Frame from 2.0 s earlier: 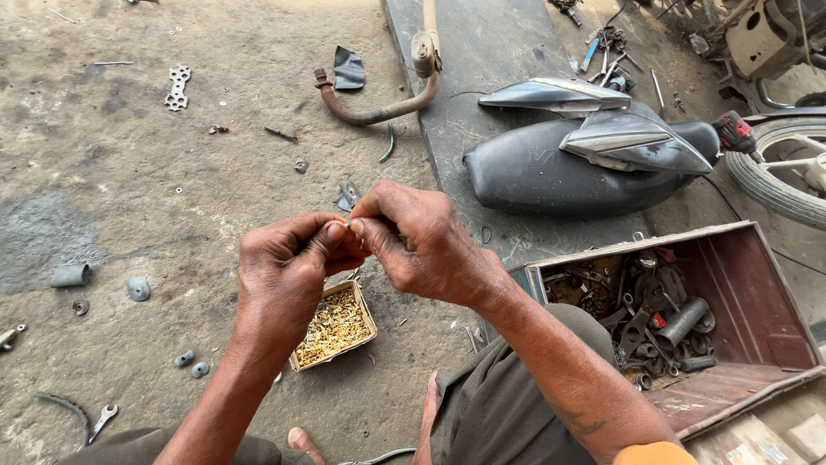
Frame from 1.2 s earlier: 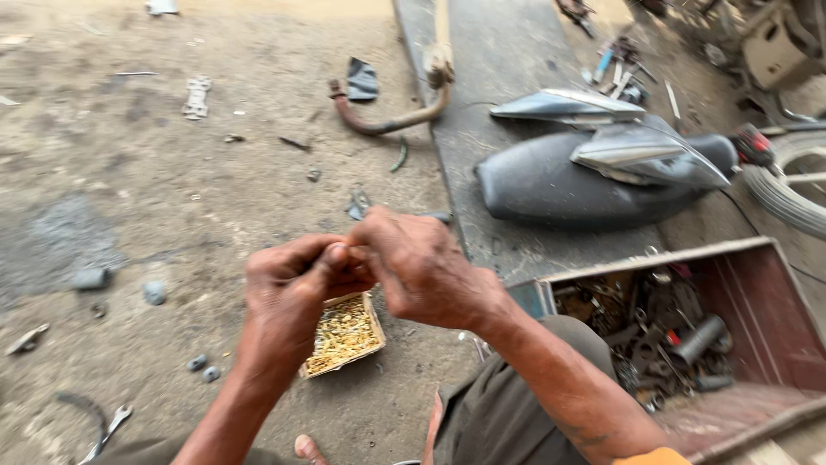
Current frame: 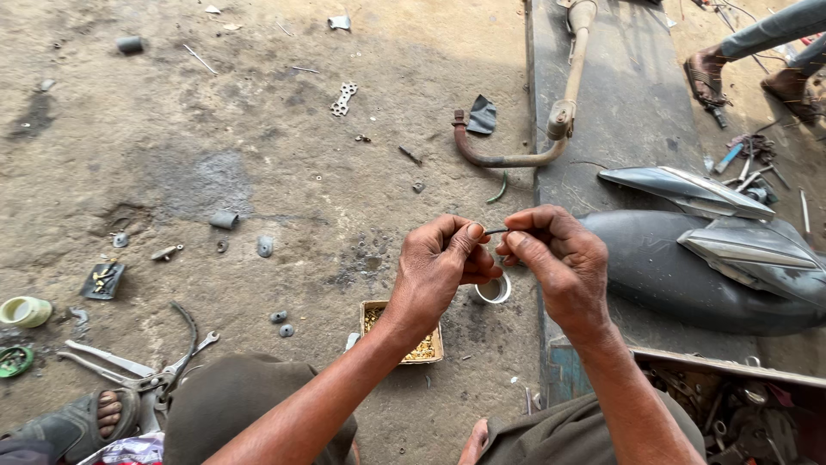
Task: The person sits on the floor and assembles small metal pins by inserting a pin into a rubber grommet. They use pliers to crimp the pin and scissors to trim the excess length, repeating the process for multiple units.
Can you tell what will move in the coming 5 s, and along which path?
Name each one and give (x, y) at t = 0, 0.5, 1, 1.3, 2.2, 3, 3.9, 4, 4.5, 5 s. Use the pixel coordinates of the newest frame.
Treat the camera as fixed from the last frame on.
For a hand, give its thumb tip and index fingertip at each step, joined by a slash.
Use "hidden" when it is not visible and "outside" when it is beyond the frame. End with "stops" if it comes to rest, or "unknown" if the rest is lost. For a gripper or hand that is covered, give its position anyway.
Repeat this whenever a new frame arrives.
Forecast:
small brass pin with rubber sleeve: (494, 231) (491, 231) (496, 258) (500, 293) (501, 298) hidden hidden hidden (483, 252) (483, 258)
left hand: (475, 228)/(486, 241) (478, 227)/(488, 237) (492, 254)/(498, 258) (493, 296)/(498, 305) (499, 306)/(503, 305) (498, 270)/(497, 269) (487, 291)/(489, 281) (485, 292)/(484, 280) (460, 260)/(478, 240) (473, 260)/(478, 251)
right hand: (518, 238)/(513, 226) (503, 233)/(502, 228) (500, 269)/(504, 256) (508, 296)/(511, 284) (510, 300)/(511, 290) (506, 263)/(515, 258) (508, 278)/(502, 285) (507, 281)/(498, 292) (503, 251)/(500, 265) (493, 264)/(497, 259)

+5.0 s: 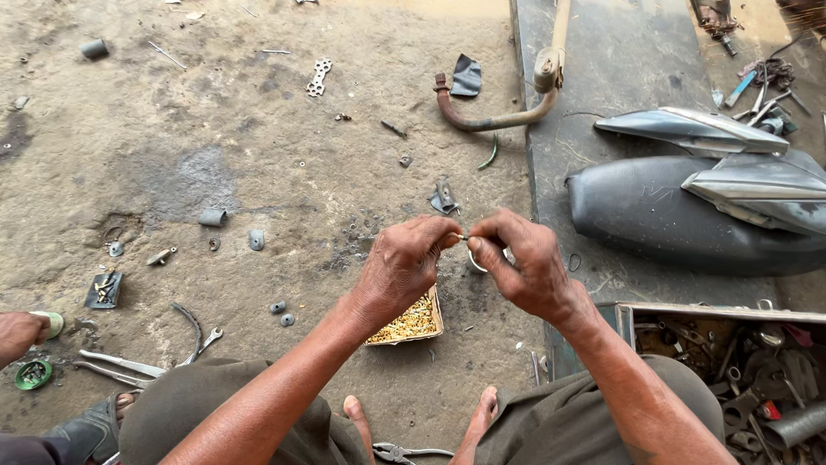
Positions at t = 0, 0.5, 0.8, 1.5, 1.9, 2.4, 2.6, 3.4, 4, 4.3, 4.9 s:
small brass pin with rubber sleeve: (462, 238) (466, 265) (466, 278) (484, 294) (481, 296) (462, 295) (466, 297) (460, 260) (492, 236) hidden hidden
left hand: (452, 241)/(456, 230) (459, 267)/(461, 275) (458, 278)/(457, 289) (466, 299)/(476, 293) (462, 295)/(474, 284) (444, 290)/(455, 276) (444, 290)/(455, 277) (442, 257)/(456, 240) (487, 254)/(494, 238) (545, 252)/(517, 228) (467, 202)/(470, 193)
right hand: (472, 242)/(476, 237) (469, 273)/(473, 263) (474, 293)/(473, 280) (491, 304)/(490, 291) (489, 287)/(489, 291) (469, 278)/(474, 275) (471, 279)/(473, 278) (479, 237)/(468, 253) (516, 236)/(500, 243) (536, 210)/(526, 229) (456, 278)/(452, 275)

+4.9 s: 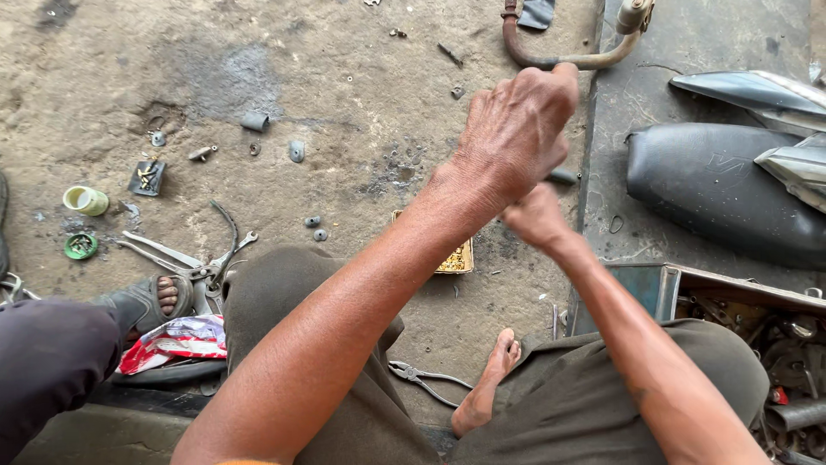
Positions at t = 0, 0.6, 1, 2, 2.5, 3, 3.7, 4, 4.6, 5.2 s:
left hand: (544, 111)/(552, 98) (560, 116)/(562, 93) (564, 119)/(568, 101) (563, 136)/(584, 128) (528, 138)/(546, 126) (551, 169)/(556, 155) (556, 156)/(571, 130) (525, 144)/(536, 130) (537, 149)/(541, 145) (537, 152)/(539, 131)
right hand: (500, 205)/(495, 203) (474, 219)/(479, 210) (462, 242)/(463, 239) (418, 256)/(426, 258) (434, 241)/(440, 232) (543, 164)/(540, 155) (510, 246)/(503, 254) (497, 274)/(496, 285) (494, 265)/(502, 272) (529, 226)/(538, 228)

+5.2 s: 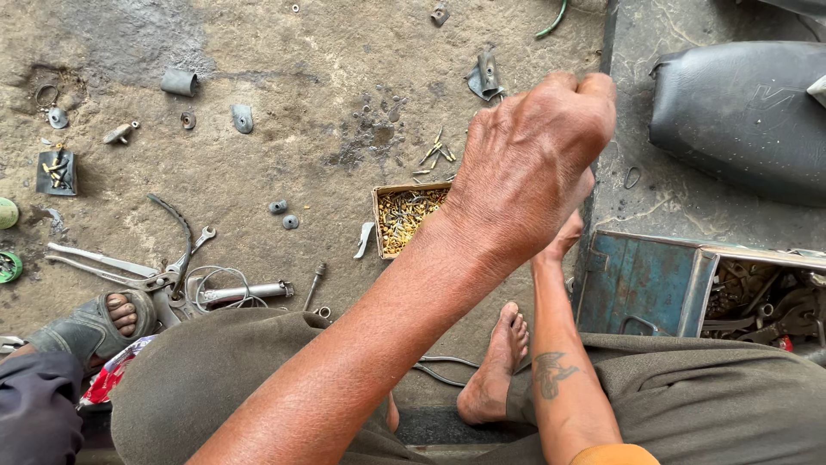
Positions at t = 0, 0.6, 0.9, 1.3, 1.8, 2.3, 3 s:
left hand: (569, 144)/(576, 116) (561, 127)/(570, 106) (561, 146)/(561, 115) (561, 175)/(570, 179) (576, 180)/(581, 181) (568, 170)/(568, 175) (594, 140)/(603, 147)
right hand: (536, 192)/(547, 192) (530, 146)/(547, 131) (510, 154)/(521, 139) (513, 156)/(523, 144) (512, 156)/(521, 145) (509, 154)/(517, 144) (529, 146)/(535, 138)

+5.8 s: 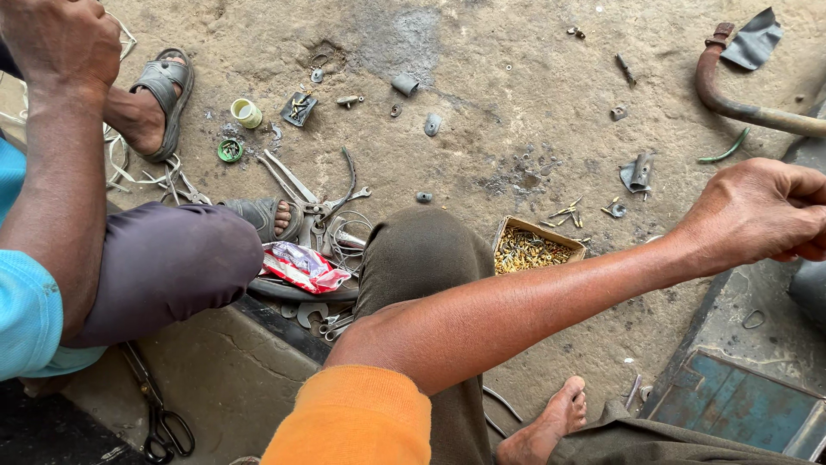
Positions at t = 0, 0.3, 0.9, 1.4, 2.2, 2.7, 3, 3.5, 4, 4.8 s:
left hand: outside outside/(825, 224) (825, 220)/(825, 222) outside outside outside outside outside outside outside

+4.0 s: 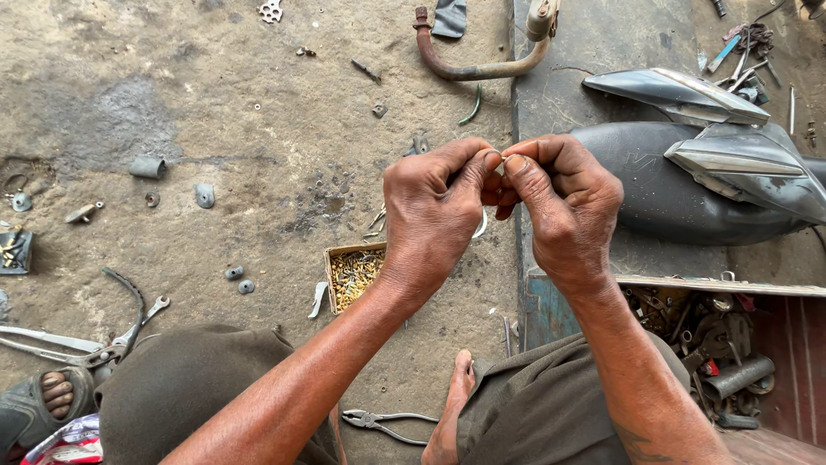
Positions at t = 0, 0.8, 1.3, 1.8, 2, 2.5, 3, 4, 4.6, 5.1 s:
small brass pin: (502, 159) (505, 163) (502, 172) (495, 176) (491, 163) (476, 137) (472, 117) (493, 155) (497, 170) (483, 237)
left hand: (491, 156)/(502, 159) (487, 161)/(495, 168) (488, 170)/(499, 178) (485, 176)/(498, 180) (478, 160)/(495, 165) (468, 131)/(486, 143) (478, 133)/(483, 122) (485, 164)/(483, 149) (485, 171)/(486, 170) (477, 235)/(480, 233)
right hand: (515, 161)/(507, 160) (526, 171)/(517, 163) (520, 171)/(512, 175) (505, 177)/(498, 184) (508, 161)/(499, 159) (502, 142)/(495, 123) (493, 133)/(475, 115) (506, 157)/(508, 153) (505, 178)/(512, 168) (488, 237)/(496, 227)

